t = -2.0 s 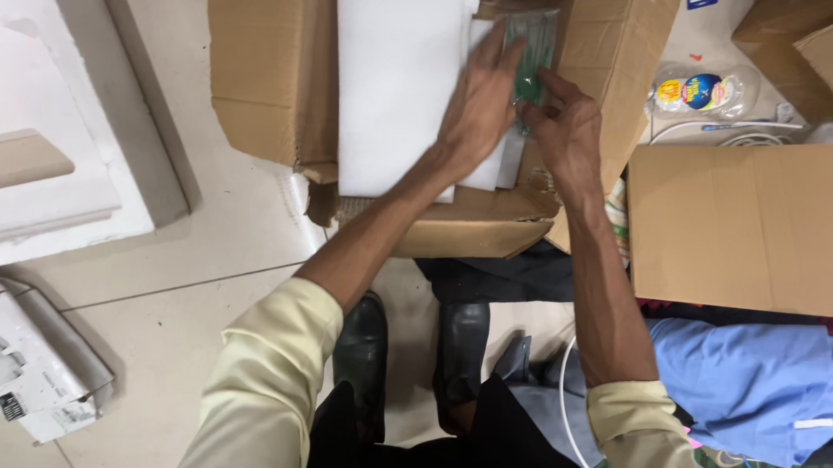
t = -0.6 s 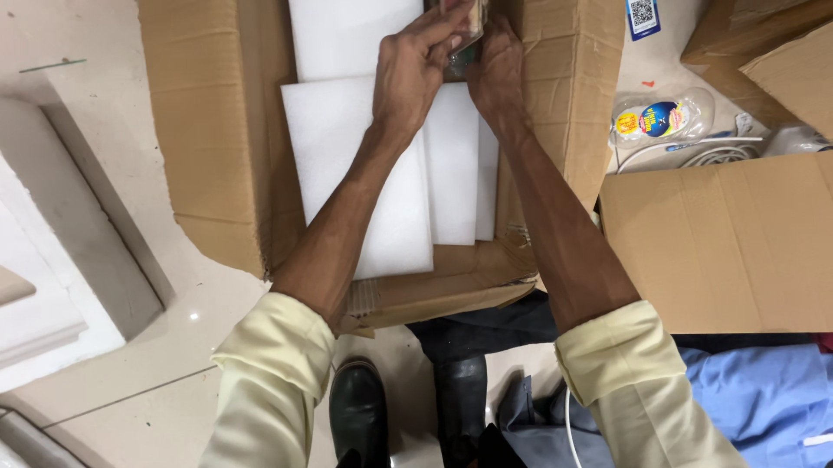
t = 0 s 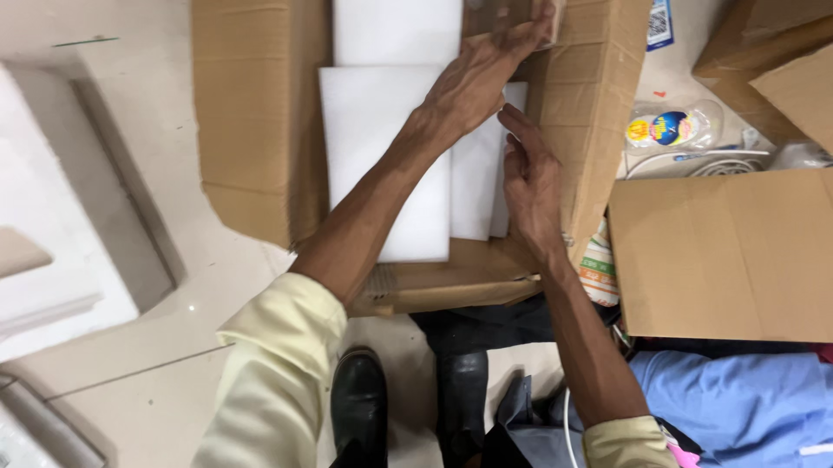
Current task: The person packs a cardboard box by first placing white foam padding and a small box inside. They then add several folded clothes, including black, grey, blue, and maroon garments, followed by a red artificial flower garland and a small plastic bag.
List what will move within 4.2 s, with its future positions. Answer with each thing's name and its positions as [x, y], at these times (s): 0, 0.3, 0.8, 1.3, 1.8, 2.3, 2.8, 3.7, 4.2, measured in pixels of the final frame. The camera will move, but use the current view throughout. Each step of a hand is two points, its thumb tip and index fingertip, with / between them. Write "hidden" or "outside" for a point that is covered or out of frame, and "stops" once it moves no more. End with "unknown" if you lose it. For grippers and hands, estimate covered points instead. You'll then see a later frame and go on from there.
red-edged wooden frame: [510, 16] outside stops
small white Home Finery box: [33, 432] [33, 432] [33, 432] [3, 411] [107, 425] [159, 397] [203, 342] [458, 85] outside
left hand: [490, 80]/[556, 7] [413, 141]/[398, 140] [139, 375]/[121, 358] [106, 431]/outside outside/[116, 462] [236, 466]/[209, 422] [257, 391]/[255, 346] [394, 70]/[364, 27] [419, 86]/outside
right hand: [519, 156]/[500, 112] [464, 161]/[453, 126] [318, 267]/[316, 210] [323, 284]/[314, 240] [297, 347]/[256, 313] [242, 389]/[255, 367] [296, 345]/[286, 311] [479, 104]/[489, 69] [472, 9]/outside

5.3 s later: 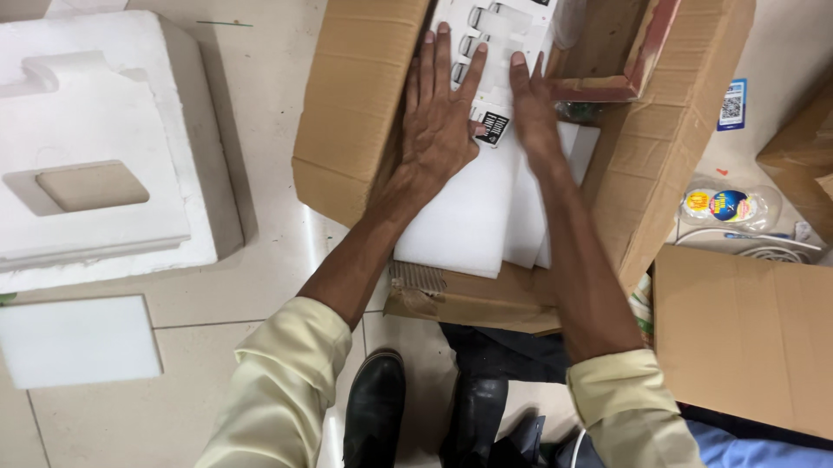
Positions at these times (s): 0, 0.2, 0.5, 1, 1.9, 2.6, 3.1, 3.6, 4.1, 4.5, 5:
white foam sheet: [78, 341] [78, 341] [78, 341] [78, 341] [78, 341] [65, 334] [353, 259] [657, 303] [635, 235] [583, 163] [580, 158]
left hand: [480, 129]/[478, 46] [481, 125]/[471, 50] [480, 124]/[471, 50] [454, 258]/[437, 154] [203, 309]/[187, 284] [126, 352]/[100, 353] [310, 380]/[325, 363] [513, 246]/[506, 252] [490, 288]/[491, 270] [511, 282]/[500, 258] [516, 240]/[524, 197]
right hand: [518, 58]/[535, 58] [513, 55]/[509, 43] [489, 110]/[524, 76] [506, 123]/[548, 91] [475, 172]/[499, 130] [376, 275]/[368, 237] [395, 338]/[391, 315] [631, 357]/[655, 322] [618, 288]/[710, 258] [579, 204]/[638, 164] [572, 191]/[629, 158]

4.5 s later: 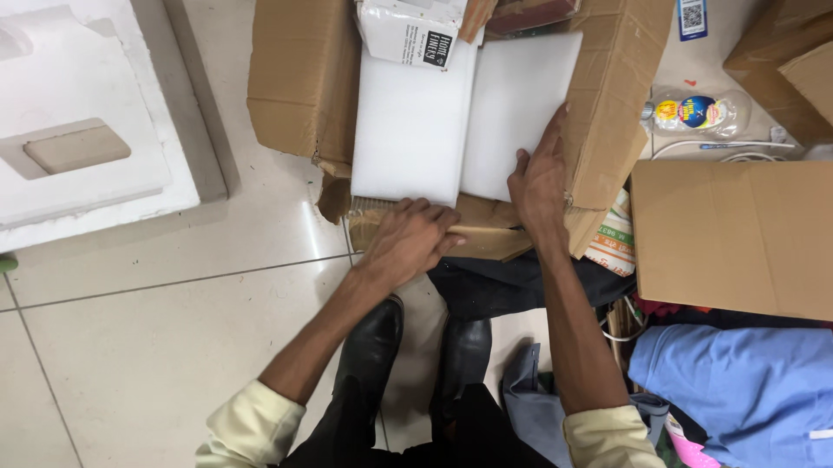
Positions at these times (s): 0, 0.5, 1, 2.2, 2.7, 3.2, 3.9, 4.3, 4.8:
flat brown cardboard sheet: [739, 237] [739, 237] [739, 237] outside [762, 179] [576, 98] [561, 100] [524, 85] [402, 69]
left hand: [459, 243]/[448, 222] [462, 202]/[465, 158] [457, 199]/[465, 161] [461, 188]/[464, 157] [456, 191]/[461, 157] [446, 195]/[462, 149] [446, 194]/[457, 158] [435, 172]/[438, 127] [273, 138]/[296, 91]
right hand: [521, 156]/[571, 105] [514, 145]/[562, 101] [475, 172]/[507, 123] [763, 269]/[818, 265] [764, 247]/outside [625, 120]/[691, 41] [607, 131]/[675, 70] [517, 108]/[547, 26] [397, 160]/[398, 110]

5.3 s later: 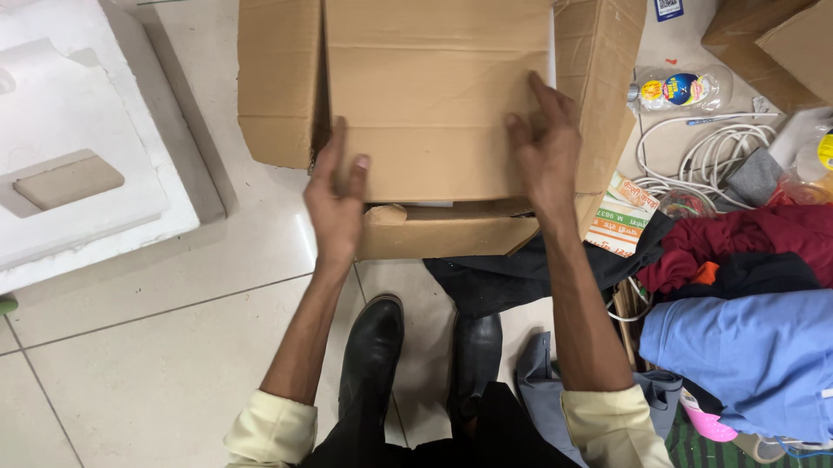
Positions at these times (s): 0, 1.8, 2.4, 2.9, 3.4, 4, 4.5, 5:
small white Home Finery box: hidden hidden [424, 14] [414, 17] [403, 21] [400, 25] [388, 31] [404, 30]
flat brown cardboard sheet: [440, 88] [448, 58] [592, 56] [607, 73] [437, 83] [432, 91] [422, 95] [437, 94]
left hand: [366, 160]/[340, 120] outside [392, 18]/outside unknown
right hand: [511, 125]/[534, 80] [478, 112]/[512, 64] [686, 56]/[736, 30] [675, 114]/[717, 83] [509, 55]/[552, 6] [481, 66]/[523, 32] [478, 74]/[521, 36] [481, 90]/[521, 43]

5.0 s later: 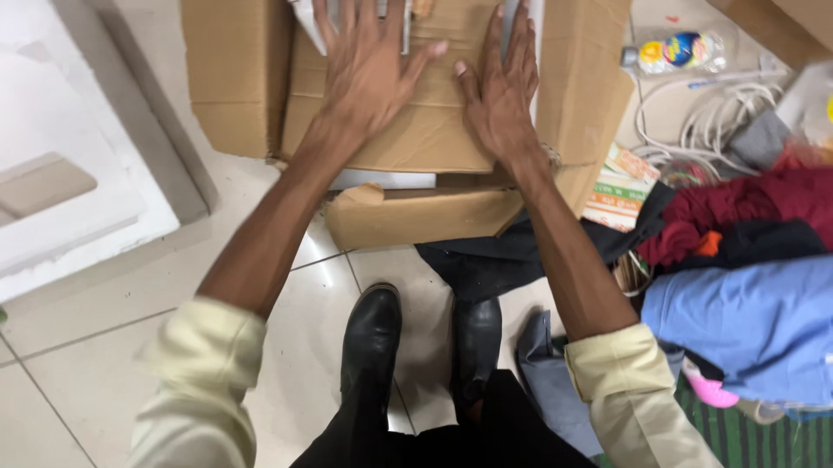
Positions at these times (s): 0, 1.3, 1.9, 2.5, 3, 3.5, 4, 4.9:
small white Home Finery box: [358, 16] hidden [328, 51] stops
flat brown cardboard sheet: [404, 88] [420, 154] [420, 154] [420, 154] [420, 154] [420, 154] [420, 154] [394, 149]
light wooden plank: [601, 137] [603, 139] [772, 166] [641, 152] [532, 135] [470, 128] [445, 212] [445, 212]
orange and green printed paper bundle: [620, 190] [615, 218] [696, 243] [492, 209] [427, 143] [406, 135] [426, 129] [569, 131]
left hand: [446, 45]/outside [395, 206]/[404, 157] [438, 238]/[440, 208] [458, 200]/[451, 172] [378, 108]/[389, 93] [374, 102]/[396, 106] [375, 101]/[392, 94] [429, 187]/[425, 149]
right hand: [460, 68]/[500, 10] [587, 172]/[627, 158] [747, 186]/[766, 155] [642, 169]/[638, 134] [547, 142]/[571, 106] [481, 148]/[477, 106] [533, 147]/[480, 142] [578, 141]/[584, 119]

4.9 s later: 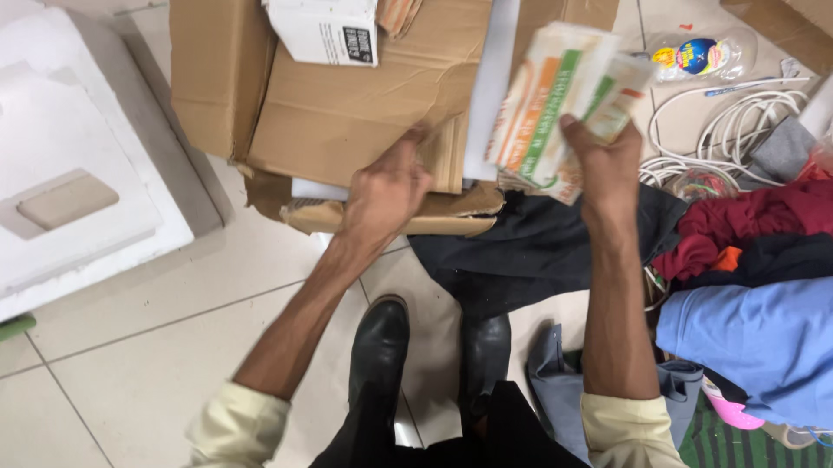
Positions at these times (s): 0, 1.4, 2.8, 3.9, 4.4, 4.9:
flat brown cardboard sheet: [364, 104] [376, 96] [355, 88] stops
orange and green printed paper bundle: [562, 110] [502, 63] [502, 63] hidden hidden hidden
large molded styrofoam block: [78, 169] [78, 169] [35, 190] [379, 85] [433, 27] [438, 31]
left hand: [418, 162]/[415, 125] [411, 178]/[392, 136] [171, 246]/[158, 222] [517, 80]/outside [298, 19]/outside [300, 28]/outside
right hand: [568, 118]/[575, 97] [448, 126]/[489, 88] [434, 122]/[465, 77] [474, 156]/[511, 94] [519, 43]/outside [520, 104]/outside

